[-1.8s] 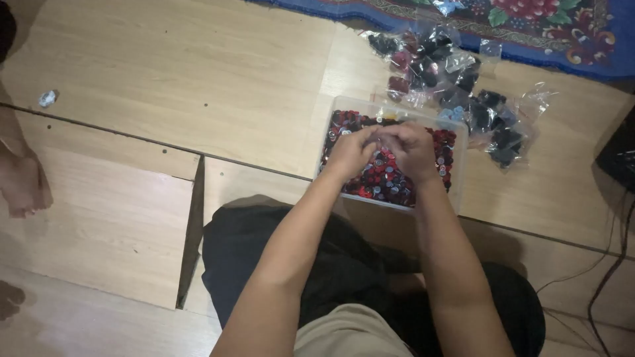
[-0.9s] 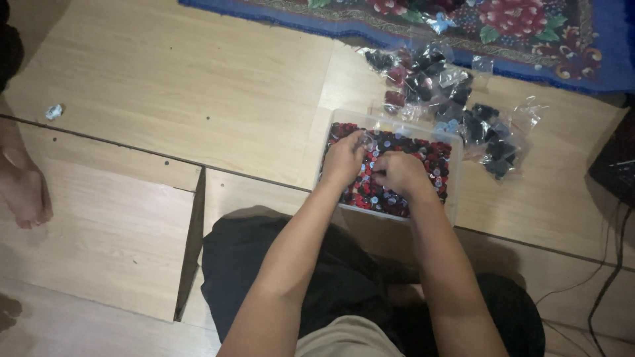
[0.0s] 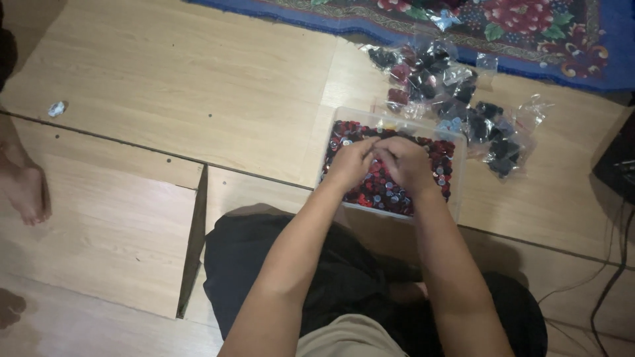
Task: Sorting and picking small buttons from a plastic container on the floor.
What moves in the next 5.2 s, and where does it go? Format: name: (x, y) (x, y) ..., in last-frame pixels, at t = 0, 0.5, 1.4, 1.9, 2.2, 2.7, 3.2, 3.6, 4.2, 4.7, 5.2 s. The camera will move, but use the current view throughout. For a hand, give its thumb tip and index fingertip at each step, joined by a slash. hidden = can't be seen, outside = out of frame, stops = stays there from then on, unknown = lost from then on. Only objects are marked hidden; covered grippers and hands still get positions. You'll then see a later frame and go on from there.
small clear plastic bag: (374, 151) (364, 137) (361, 138) (364, 141) (371, 150) (365, 144) (365, 144) (371, 154) (362, 141) stops
left hand: (372, 153)/(379, 140) (364, 146)/(362, 128) (363, 144)/(361, 127) (365, 148)/(365, 131) (367, 158)/(374, 139) (365, 152)/(367, 134) (365, 154)/(368, 136) (372, 161)/(376, 143) (366, 148)/(363, 132) stops
right hand: (374, 148)/(373, 148) (405, 142)/(398, 131) (382, 153)/(381, 156) (383, 153)/(385, 154) (380, 143)/(380, 143) (378, 157)/(375, 151) (383, 151)/(385, 148) (375, 154)/(370, 153) (386, 161)/(379, 156) (416, 140)/(411, 143) (390, 159)/(387, 152)

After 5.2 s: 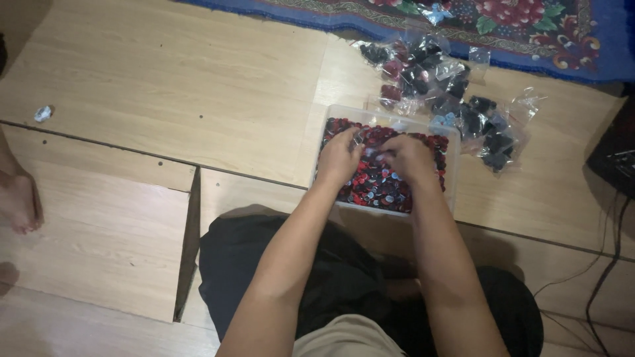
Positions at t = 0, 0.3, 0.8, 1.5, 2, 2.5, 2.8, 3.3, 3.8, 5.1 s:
left hand: (362, 147)/(358, 131) (362, 147)/(358, 132) (362, 146)/(357, 130) (359, 148)/(359, 134) (360, 147)/(357, 135) (366, 151)/(362, 136) (365, 162)/(367, 147) (358, 148)/(356, 136) (361, 150)/(358, 137) (363, 160)/(364, 141)
right hand: (385, 155)/(381, 149) (388, 147)/(378, 137) (375, 149)/(375, 147) (374, 140)/(367, 136) (374, 151)/(371, 151) (376, 136)/(372, 138) (361, 148)/(360, 153) (371, 156)/(366, 153) (388, 144)/(384, 142) (359, 156)/(357, 155)

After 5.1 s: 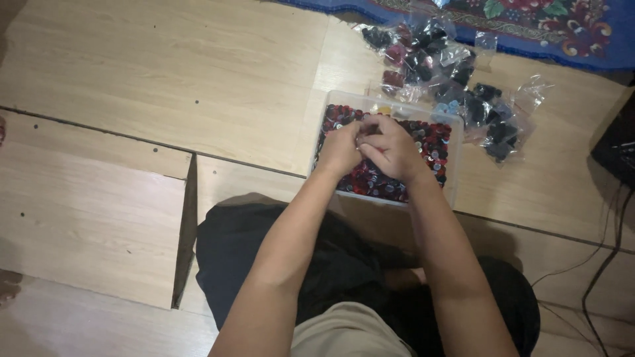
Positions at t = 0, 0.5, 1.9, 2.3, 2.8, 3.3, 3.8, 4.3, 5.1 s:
small clear plastic bag: (361, 137) (356, 126) (369, 142) (357, 124) (361, 131) (360, 130) (355, 138) (347, 137) (348, 132)
left hand: (364, 149)/(366, 128) (354, 134)/(360, 120) (377, 154)/(385, 125) (362, 131)/(360, 112) (368, 139)/(367, 119) (368, 138)/(366, 119) (360, 149)/(362, 125) (352, 146)/(356, 121) (352, 143)/(356, 120)
right hand: (360, 144)/(358, 143) (417, 127)/(416, 130) (380, 143)/(377, 141) (375, 154)/(376, 153) (380, 168)/(378, 159) (377, 152)/(374, 151) (373, 146)/(373, 147) (354, 141)/(347, 138) (365, 144)/(362, 143)

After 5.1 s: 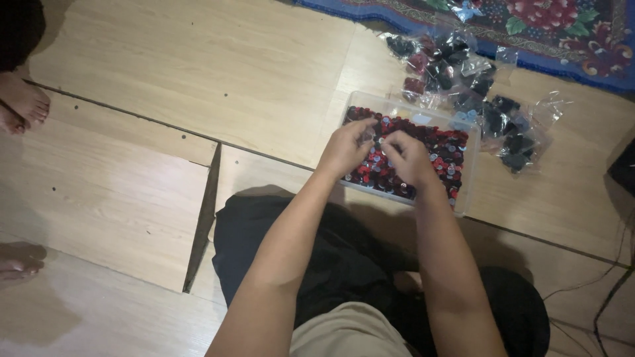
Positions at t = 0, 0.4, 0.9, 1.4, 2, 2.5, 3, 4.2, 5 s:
small clear plastic bag: (368, 134) (374, 141) (359, 128) (360, 130) (356, 125) (358, 129) (364, 138) (356, 127) (361, 131)
left hand: (372, 144)/(377, 122) (371, 149)/(380, 128) (365, 133)/(370, 114) (364, 136)/(371, 118) (361, 133)/(364, 108) (362, 134)/(368, 113) (362, 147)/(372, 118) (359, 131)/(366, 113) (363, 138)/(373, 116)
right hand: (384, 147)/(381, 146) (386, 140)/(384, 139) (389, 136)/(386, 133) (375, 159)/(372, 153) (380, 129)/(373, 122) (365, 153)/(366, 151) (364, 137)/(363, 136) (362, 156)/(362, 151) (377, 128)/(377, 127)

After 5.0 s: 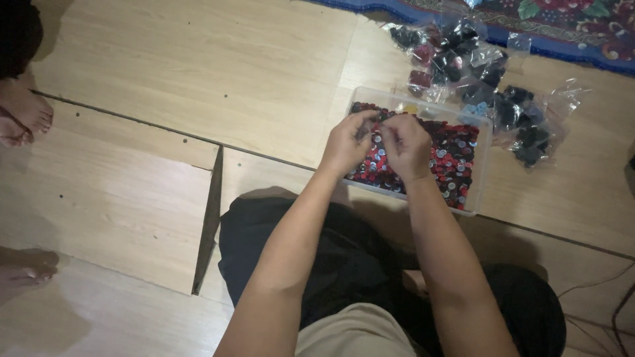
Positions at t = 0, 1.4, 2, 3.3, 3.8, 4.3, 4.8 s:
small clear plastic bag: (365, 129) (369, 142) (362, 126) (375, 139) (360, 122) (365, 124) (365, 126)
left hand: (368, 137)/(377, 114) (368, 145)/(380, 119) (363, 131)/(371, 111) (376, 146)/(383, 119) (365, 127)/(367, 102) (369, 130)/(373, 110) (369, 131)/(373, 112)
right hand: (382, 127)/(381, 125) (368, 137)/(364, 138) (367, 152)/(370, 149) (369, 141)/(368, 145) (366, 161)/(359, 145) (422, 146)/(415, 146) (395, 135)/(391, 135)

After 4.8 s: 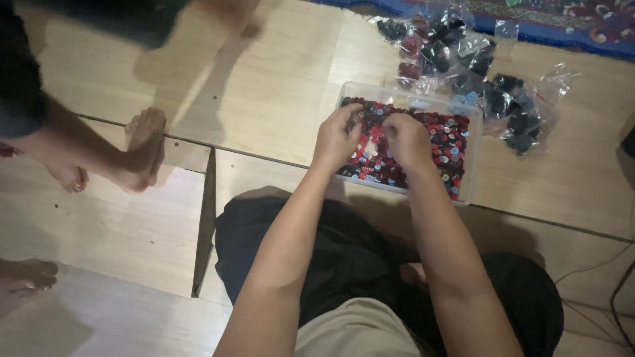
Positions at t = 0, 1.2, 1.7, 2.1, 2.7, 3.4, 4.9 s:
right hand: (386, 128)/(382, 129) (375, 143)/(378, 137) (378, 150)/(375, 143) (373, 133)/(368, 131) (375, 116)/(371, 112) (352, 129)/(347, 125) (368, 161)/(360, 155)

